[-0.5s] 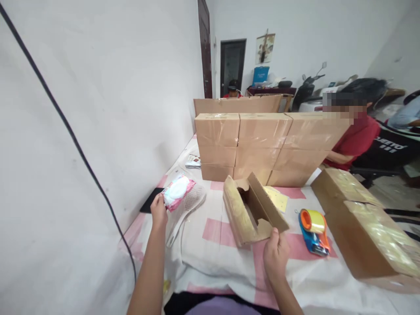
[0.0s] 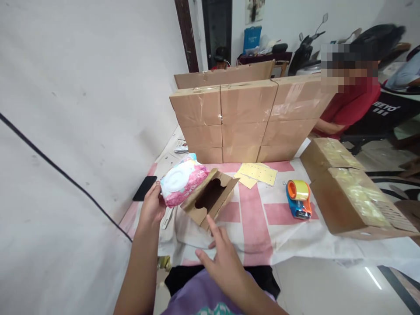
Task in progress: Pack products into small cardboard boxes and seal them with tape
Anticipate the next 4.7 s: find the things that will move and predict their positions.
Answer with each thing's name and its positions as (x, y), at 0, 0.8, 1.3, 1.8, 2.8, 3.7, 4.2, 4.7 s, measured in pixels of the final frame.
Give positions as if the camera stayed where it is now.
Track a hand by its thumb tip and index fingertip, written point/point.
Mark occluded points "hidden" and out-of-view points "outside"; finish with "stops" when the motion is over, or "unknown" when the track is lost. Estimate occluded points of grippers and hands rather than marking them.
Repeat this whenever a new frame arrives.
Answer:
cardboard box with glossy taped flaps: (210, 199) (209, 215) (207, 200) (211, 198) (205, 196) (203, 209) (199, 210) (206, 192)
pink and white wipes pack: (183, 181) (213, 200) (205, 189) (211, 197) (216, 197) (211, 202) (208, 205) (208, 195)
left hand: (161, 181)/(164, 178) (194, 187)/(197, 190) (188, 185)/(190, 185) (201, 201)/(206, 201) (206, 207)/(213, 194) (203, 210)/(214, 197) (197, 219)/(213, 203) (186, 204)/(195, 191)
right hand: (203, 249)/(208, 217) (201, 252)/(198, 235) (205, 243)/(202, 227) (207, 242)/(202, 227) (230, 195)/(230, 183) (236, 208)/(226, 198) (232, 209)/(223, 203) (229, 204)/(225, 194)

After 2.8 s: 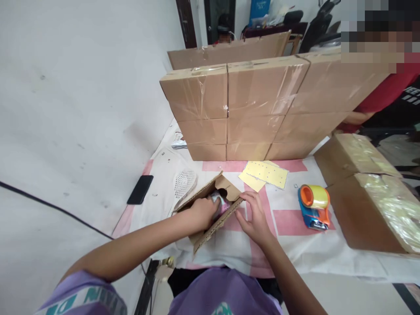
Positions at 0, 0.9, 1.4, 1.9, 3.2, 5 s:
cardboard box with glossy taped flaps: (209, 210) (206, 225) (201, 228) (210, 211) (220, 199) (217, 210)
pink and white wipes pack: (220, 206) (215, 213) (212, 216) (212, 212) hidden hidden
orange and blue tape dispenser: (314, 212) (314, 212) (314, 212) (314, 212) (306, 219) (316, 244)
yellowish tape roll: (315, 197) (315, 197) (315, 197) (315, 197) (318, 207) (328, 228)
left hand: (209, 218)/(217, 201) (205, 222)/(218, 205) (199, 233)/(216, 213) (185, 226)/(197, 208) (218, 212)/(225, 205) unknown
right hand: (238, 209)/(238, 196) (244, 221)/(233, 211) (240, 224)/(229, 218) (237, 220)/(233, 209) (318, 208)/(308, 211) (339, 230)/(327, 230)

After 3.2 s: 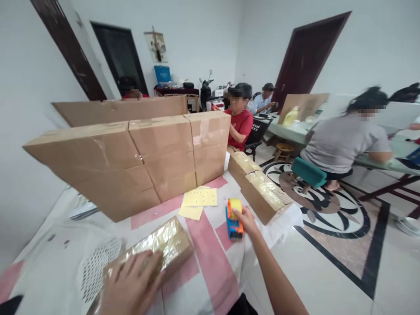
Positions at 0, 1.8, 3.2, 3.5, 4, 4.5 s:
cardboard box with glossy taped flaps: (152, 255) (151, 271) (148, 262) (149, 258) (148, 258) (144, 258)
orange and blue tape dispenser: (234, 222) (243, 240) (229, 221) stops
yellowish tape roll: (234, 208) (239, 220) (225, 209) stops
right hand: (232, 210)/(231, 215) (243, 220)/(243, 223) (140, 247)/(145, 251) (145, 241)/(148, 245) (142, 237)/(149, 242) (137, 237)/(148, 242)

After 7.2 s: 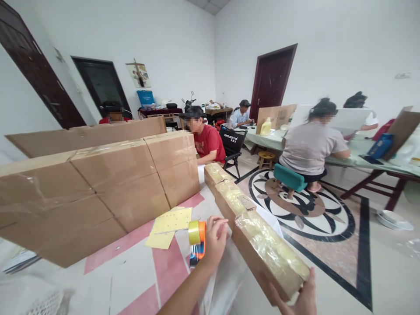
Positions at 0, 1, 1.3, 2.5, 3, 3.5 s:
cardboard box with glossy taped flaps: (269, 254) (246, 211) (242, 210) stops
white printed packet: (20, 261) (20, 261) (20, 261) hidden (37, 310) (71, 275)
left hand: (225, 224)/(229, 223) (127, 273)/(129, 277) outside outside outside (22, 292)/(22, 306)
right hand: (271, 278)/(313, 266) (245, 225)/(273, 210) (196, 237)/(211, 216) outside unknown

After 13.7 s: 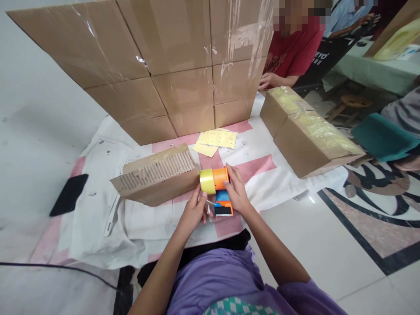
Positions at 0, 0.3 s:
left hand: (208, 191)/(204, 184) (207, 199)/(206, 198)

